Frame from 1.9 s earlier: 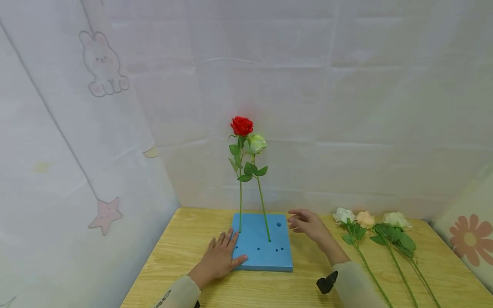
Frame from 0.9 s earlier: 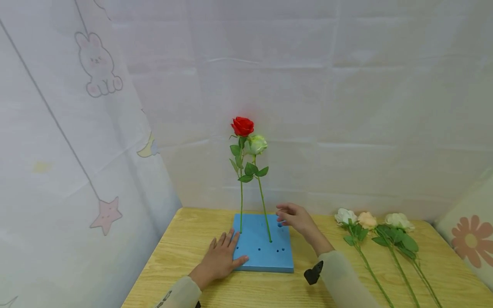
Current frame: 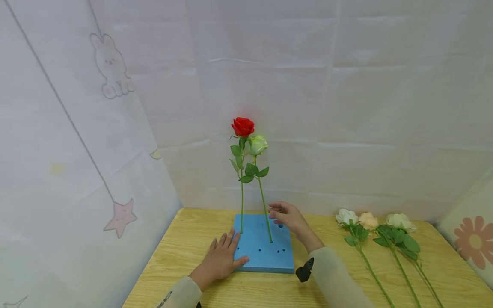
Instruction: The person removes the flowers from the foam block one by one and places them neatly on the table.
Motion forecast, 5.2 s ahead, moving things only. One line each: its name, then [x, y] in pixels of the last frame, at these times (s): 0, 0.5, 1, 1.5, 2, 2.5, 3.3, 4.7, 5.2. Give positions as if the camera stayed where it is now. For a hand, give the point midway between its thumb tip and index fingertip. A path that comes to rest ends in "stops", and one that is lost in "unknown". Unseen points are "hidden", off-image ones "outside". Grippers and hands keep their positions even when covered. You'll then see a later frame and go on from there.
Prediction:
pale green rose: [260, 182] [260, 182] [260, 182] [260, 182] [262, 182] [265, 179] [272, 177] [298, 193] [308, 201]
right hand: [263, 210] [260, 209] [258, 209] [256, 209] [257, 209] [257, 204] [264, 202] [289, 220] [300, 229]

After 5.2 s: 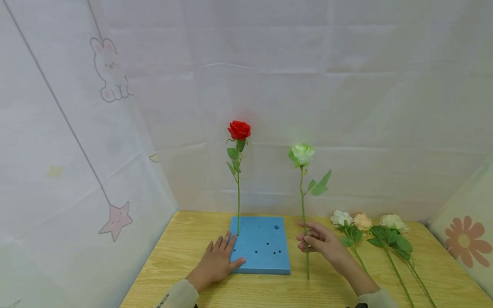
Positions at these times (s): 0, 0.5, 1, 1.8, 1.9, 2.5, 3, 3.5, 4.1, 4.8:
pale green rose: [303, 203] [311, 215] [320, 227] [331, 237] [333, 238] [337, 243] [338, 249] [339, 252] [339, 255] [337, 256]
right hand: [295, 230] [304, 242] [313, 256] [326, 263] [328, 264] [333, 269] [333, 274] [333, 276] [336, 277] [339, 277]

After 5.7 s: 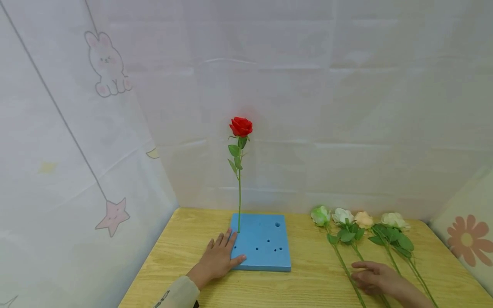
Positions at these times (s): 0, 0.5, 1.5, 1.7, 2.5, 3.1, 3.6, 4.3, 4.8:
right hand: [349, 271] [346, 263] [325, 247] [323, 246] [310, 239] [299, 235] [291, 230] [282, 225] [275, 222]

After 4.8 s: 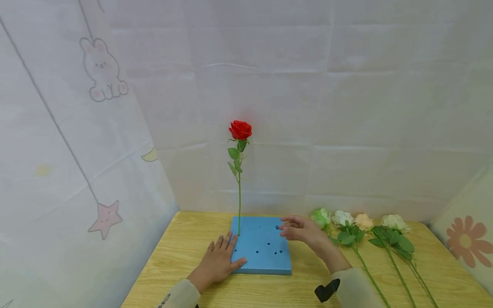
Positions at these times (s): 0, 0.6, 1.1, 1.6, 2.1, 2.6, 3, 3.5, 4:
right hand: [275, 224] [267, 219] [262, 214] [256, 211] [250, 208] [246, 204] [244, 202] [241, 200] [237, 199]

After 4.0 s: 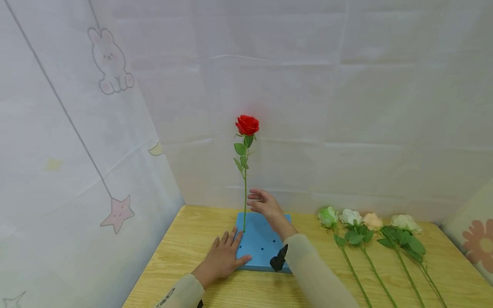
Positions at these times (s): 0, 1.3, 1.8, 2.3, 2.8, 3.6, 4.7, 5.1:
red rose: [246, 173] [244, 173] [243, 168] [244, 164] [249, 163] [253, 172] [278, 186] [286, 194]
right hand: [243, 196] [235, 199] [233, 195] [235, 192] [240, 192] [245, 202] [271, 214] [279, 218]

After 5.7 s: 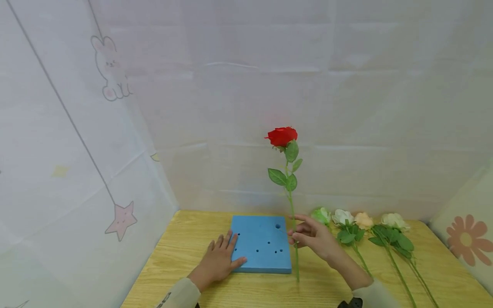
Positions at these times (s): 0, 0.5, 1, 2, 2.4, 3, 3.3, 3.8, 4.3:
red rose: [291, 202] [301, 209] [311, 218] [315, 233] [317, 238] [318, 242] [319, 244] [318, 248] [318, 253]
right hand: [285, 225] [295, 229] [305, 237] [312, 252] [314, 258] [316, 264] [317, 266] [317, 270] [316, 273]

